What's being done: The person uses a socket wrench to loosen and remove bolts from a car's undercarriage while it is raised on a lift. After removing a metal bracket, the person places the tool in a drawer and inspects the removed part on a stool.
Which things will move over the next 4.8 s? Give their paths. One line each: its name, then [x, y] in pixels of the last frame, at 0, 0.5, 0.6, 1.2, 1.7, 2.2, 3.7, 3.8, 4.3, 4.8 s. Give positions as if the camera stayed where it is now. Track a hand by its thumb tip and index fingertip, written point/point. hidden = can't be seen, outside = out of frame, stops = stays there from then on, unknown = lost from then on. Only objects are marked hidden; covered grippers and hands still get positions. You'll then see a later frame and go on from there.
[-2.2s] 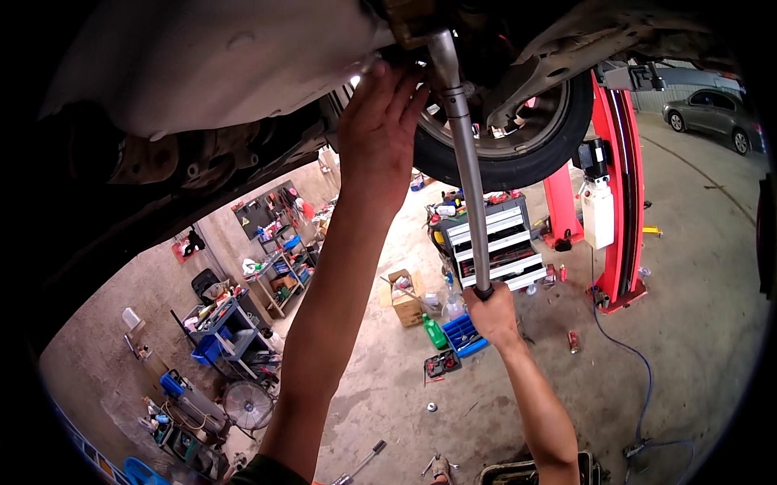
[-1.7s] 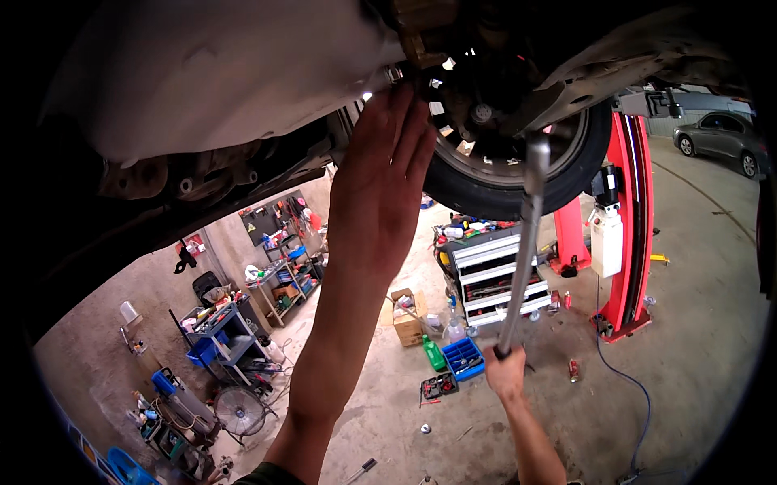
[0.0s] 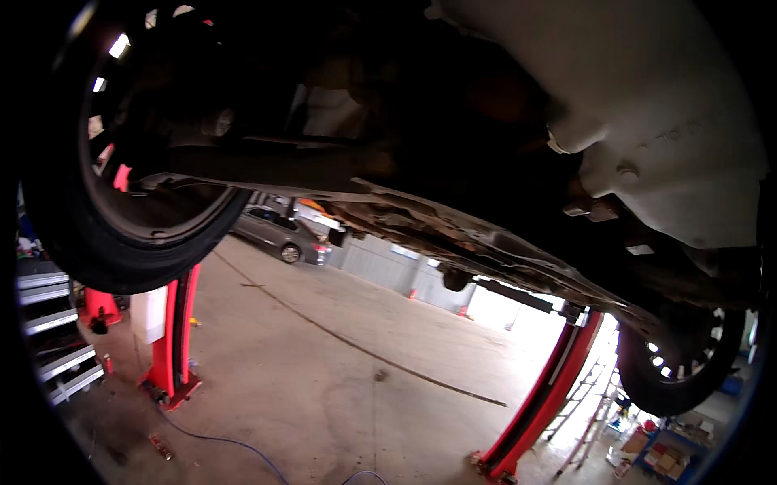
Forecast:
right hand: outside [399, 479]/[405, 470] [465, 400]/[476, 384] [526, 218]/[549, 192] [524, 224]/[548, 188] [522, 236]/[556, 202] [531, 225]/[559, 192] [535, 220]/[561, 188] [524, 207]/[540, 173] [533, 211]/[545, 176]

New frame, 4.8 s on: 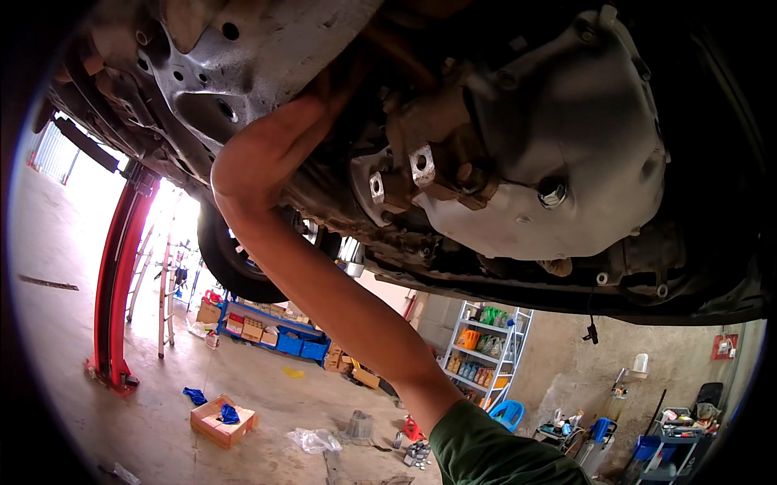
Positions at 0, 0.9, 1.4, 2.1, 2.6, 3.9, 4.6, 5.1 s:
right hand: [300, 91]/[330, 58] [305, 85]/[339, 70] [302, 87]/[318, 65] [275, 79]/[301, 57] [252, 74]/[281, 51] outside outside outside

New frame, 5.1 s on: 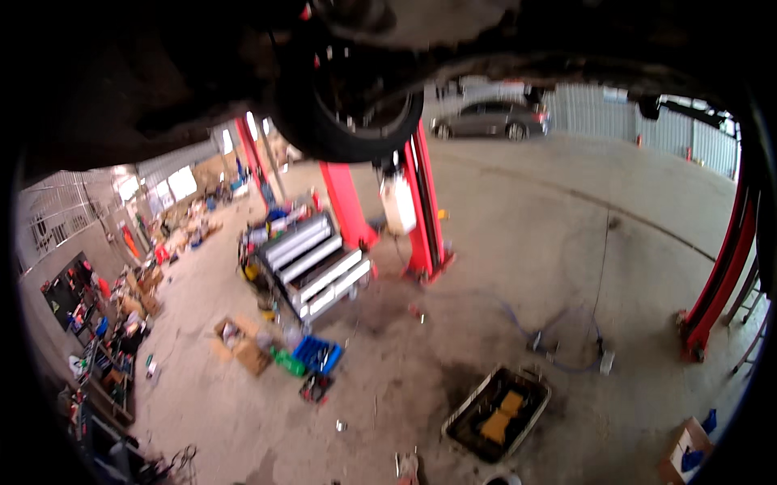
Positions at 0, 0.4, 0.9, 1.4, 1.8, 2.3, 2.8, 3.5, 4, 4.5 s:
long chrome socket wrench: hidden outside [347, 471] [351, 430] [344, 379] [338, 317] [329, 289] stops
left hand: [369, 471]/[360, 471] outside [361, 461]/[357, 470] [322, 406]/[324, 413] [315, 366]/[324, 368] [289, 329]/[293, 337] [298, 299]/[301, 303] [306, 281]/[309, 288] stops
right hand: outside outside [385, 479]/[394, 475] [348, 434]/[359, 433] [342, 378]/[349, 378] [330, 310]/[336, 308] [329, 287]/[332, 286] [333, 275]/[333, 274] stops

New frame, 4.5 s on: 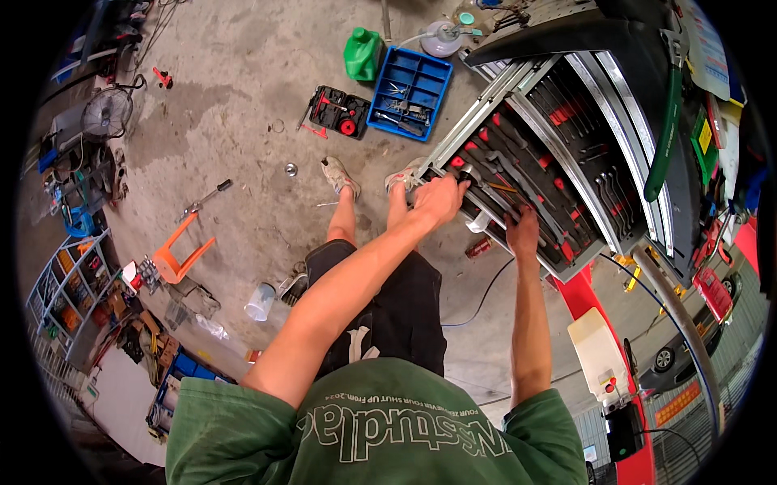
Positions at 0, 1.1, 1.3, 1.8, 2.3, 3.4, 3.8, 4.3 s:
left hand: [468, 182]/[449, 190] [469, 184]/[453, 192] [468, 184]/[453, 192] [469, 183]/[452, 193] [470, 184]/[452, 192] [284, 267]/[290, 276] [265, 274]/[275, 281] [201, 232]/[212, 234]
right hand: [509, 215]/[518, 207] [508, 215]/[521, 206] [508, 213]/[521, 206] [508, 215]/[522, 206] [508, 214]/[522, 204] [508, 227]/[510, 235] [423, 186]/[426, 189] [285, 62]/[282, 56]

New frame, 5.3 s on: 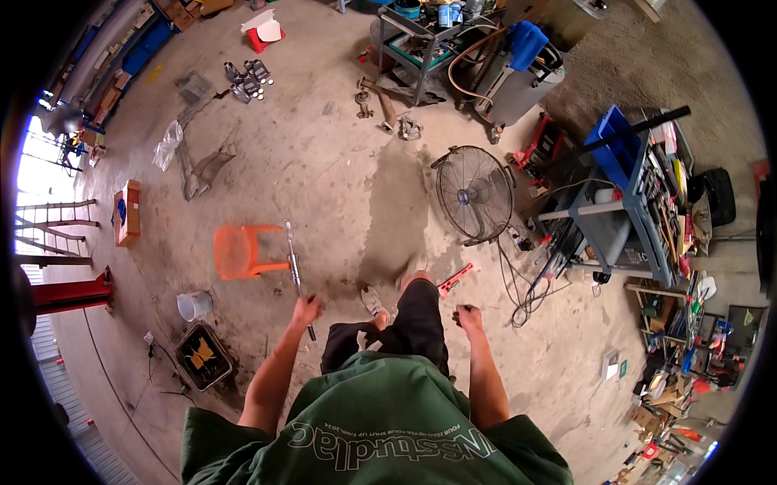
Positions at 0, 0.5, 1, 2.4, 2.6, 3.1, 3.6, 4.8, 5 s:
gray cast metal bracket: [409, 127] [409, 127] [409, 127] [386, 87] [352, 62] [283, 73] [264, 203] [239, 397] [232, 407]
handful of dark bolts: hidden hidden hidden [389, 108] [357, 88] [302, 91] [296, 197] [229, 370] [249, 395]
left hand: [320, 296]/[322, 304] [366, 190]/[367, 199] [405, 142]/[406, 147] [381, 104]/[385, 110] [343, 85]/[352, 90] [287, 101]/[300, 100] [279, 229]/[293, 213] [265, 406]/[266, 388] [259, 414]/[260, 396]
right hand: [458, 304]/[456, 307] [459, 191]/[462, 199] [444, 146]/[447, 151] [397, 93]/[402, 98] [363, 61]/[365, 61] [303, 82]/[295, 80] [282, 184]/[283, 182] [228, 376]/[234, 376] [245, 391]/[244, 393]

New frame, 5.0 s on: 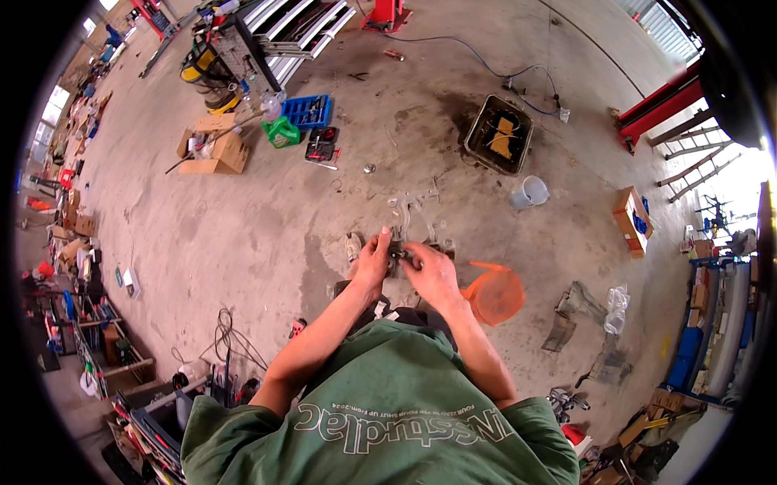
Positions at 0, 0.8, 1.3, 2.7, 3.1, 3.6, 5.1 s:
gray cast metal bracket: [419, 223] [426, 131] [490, 120] [589, 144] [589, 159] [586, 163] [509, 289]
handful of dark bolts: [402, 253] [462, 195] [481, 217] hidden hidden hidden [467, 307]
left hand: [385, 226]/[393, 243] [394, 123]/[400, 136] [474, 136]/[478, 145] [575, 118]/[568, 124] [576, 142]/[567, 145] [579, 156]/[572, 153] [504, 285]/[505, 281]
right hand: [407, 259]/[410, 250] [483, 182]/[466, 195] [497, 216]/[486, 215] [583, 167]/[563, 172] [582, 181]/[565, 189] [580, 184]/[563, 191] [475, 311]/[473, 310]

